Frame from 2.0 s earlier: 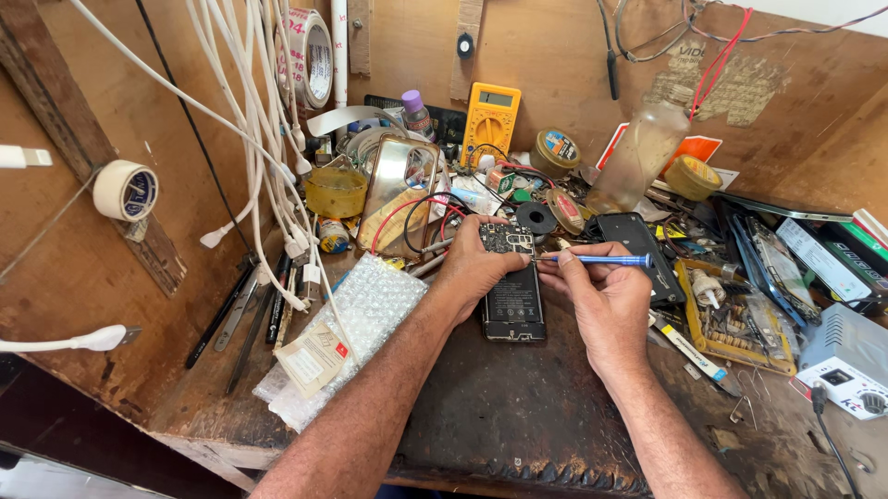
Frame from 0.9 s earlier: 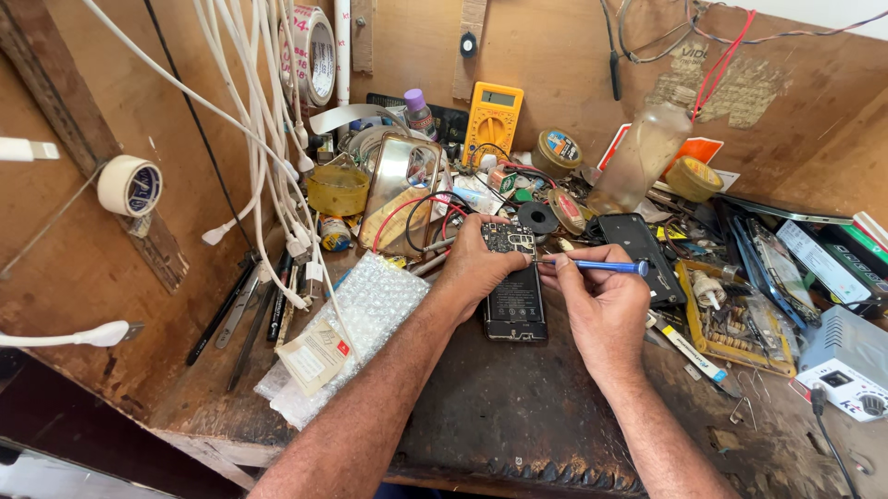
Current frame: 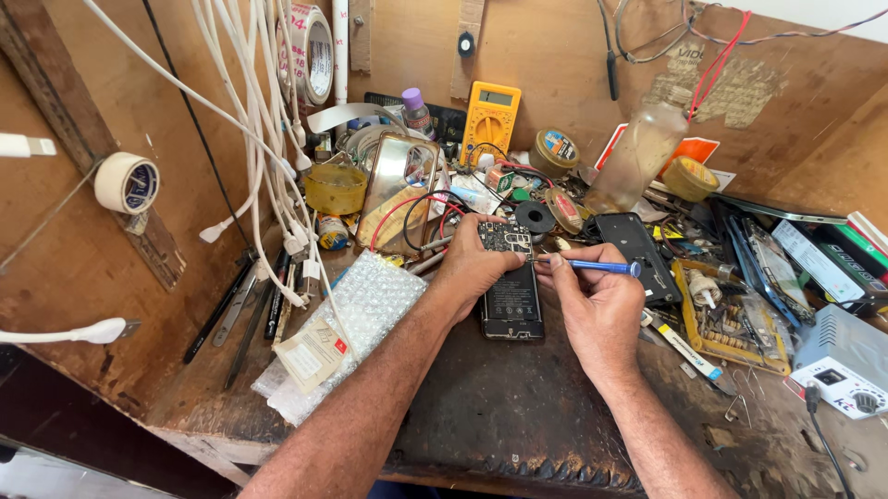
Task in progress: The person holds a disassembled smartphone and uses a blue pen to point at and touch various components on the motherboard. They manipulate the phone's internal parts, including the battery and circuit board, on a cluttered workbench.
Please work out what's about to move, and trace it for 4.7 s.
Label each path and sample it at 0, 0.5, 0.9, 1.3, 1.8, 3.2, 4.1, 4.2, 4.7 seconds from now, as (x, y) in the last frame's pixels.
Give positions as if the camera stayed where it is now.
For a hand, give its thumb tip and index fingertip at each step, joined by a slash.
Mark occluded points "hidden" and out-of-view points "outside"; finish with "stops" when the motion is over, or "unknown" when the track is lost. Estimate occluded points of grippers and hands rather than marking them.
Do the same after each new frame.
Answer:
blue precision screwdriver: (590, 265) (592, 264) (591, 266) (589, 265) (615, 258) (581, 303) stops
right hand: (557, 258)/(562, 261) (556, 257)/(561, 258) (558, 257)/(563, 259) (556, 257)/(561, 258) (584, 249)/(581, 253) (681, 269)/(683, 264) (541, 259)/(542, 267) stops

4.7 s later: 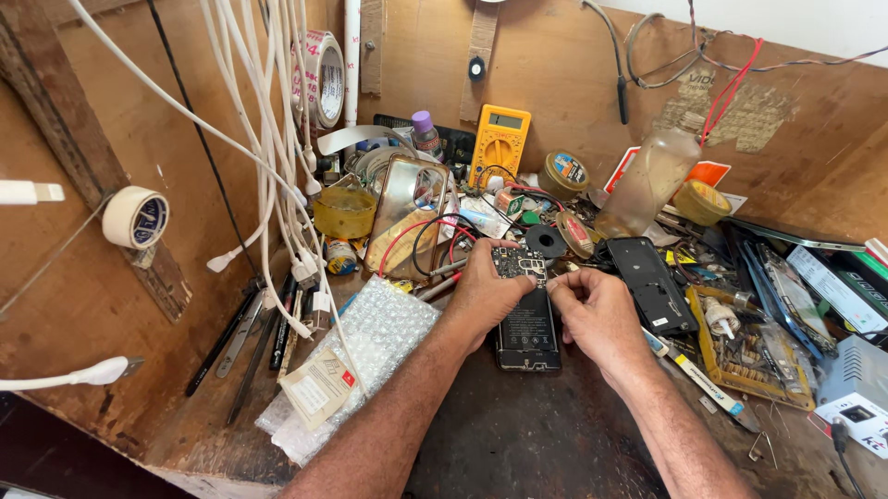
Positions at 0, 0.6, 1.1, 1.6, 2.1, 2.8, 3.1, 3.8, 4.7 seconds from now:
blue precision screwdriver: (599, 339) (599, 339) (599, 339) (599, 339) (599, 339) hidden hidden (584, 312) (615, 284)
right hand: (551, 285)/(550, 295) (548, 284)/(551, 297) (549, 284)/(552, 288) (551, 286)/(553, 286) (551, 287)/(556, 288) (552, 284)/(551, 287) (550, 287)/(549, 289) (583, 323)/(604, 325) (589, 282)/(588, 273)

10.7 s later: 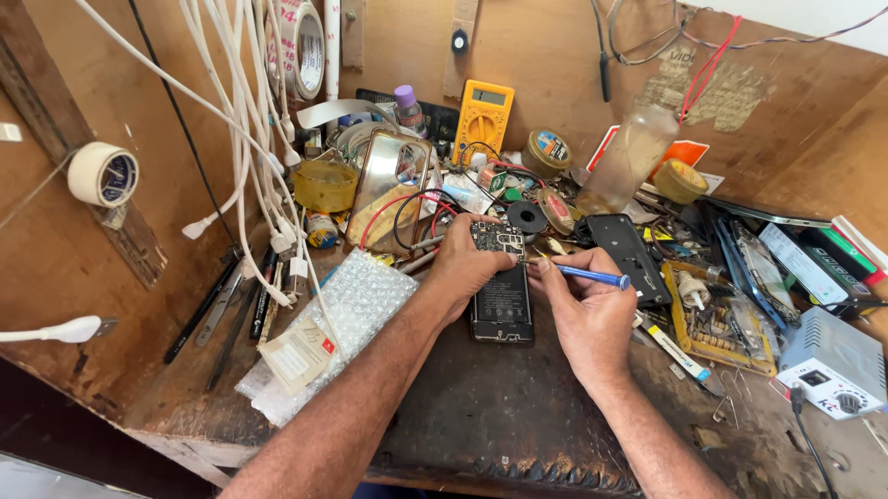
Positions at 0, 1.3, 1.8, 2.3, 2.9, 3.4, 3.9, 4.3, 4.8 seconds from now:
right hand: (544, 262)/(552, 268) (542, 266)/(551, 270) (565, 257)/(570, 261) (557, 260)/(562, 263) (551, 263)/(557, 266) stops

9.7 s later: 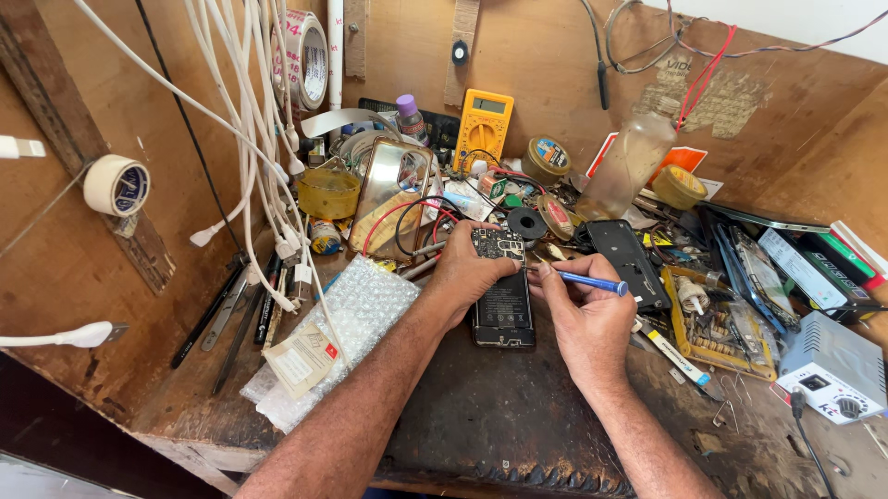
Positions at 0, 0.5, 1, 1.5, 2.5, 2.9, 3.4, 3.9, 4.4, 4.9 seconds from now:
blue precision screwdriver: (577, 277) (574, 281) (575, 281) (575, 284) (584, 317) stops
small black motherboard cover plate: (648, 290) (648, 290) (648, 290) (648, 290) (648, 290) (648, 290) (636, 275) (632, 253) (616, 238) (551, 244)
right hand: (545, 270)/(552, 272) (541, 271)/(550, 277) (543, 269)/(549, 275) (541, 273)/(548, 279) (615, 302)/(622, 302) (642, 283)/(661, 270) (629, 297)/(659, 280) (636, 260)/(652, 266) (616, 245)/(618, 247) (563, 250)/(561, 234)

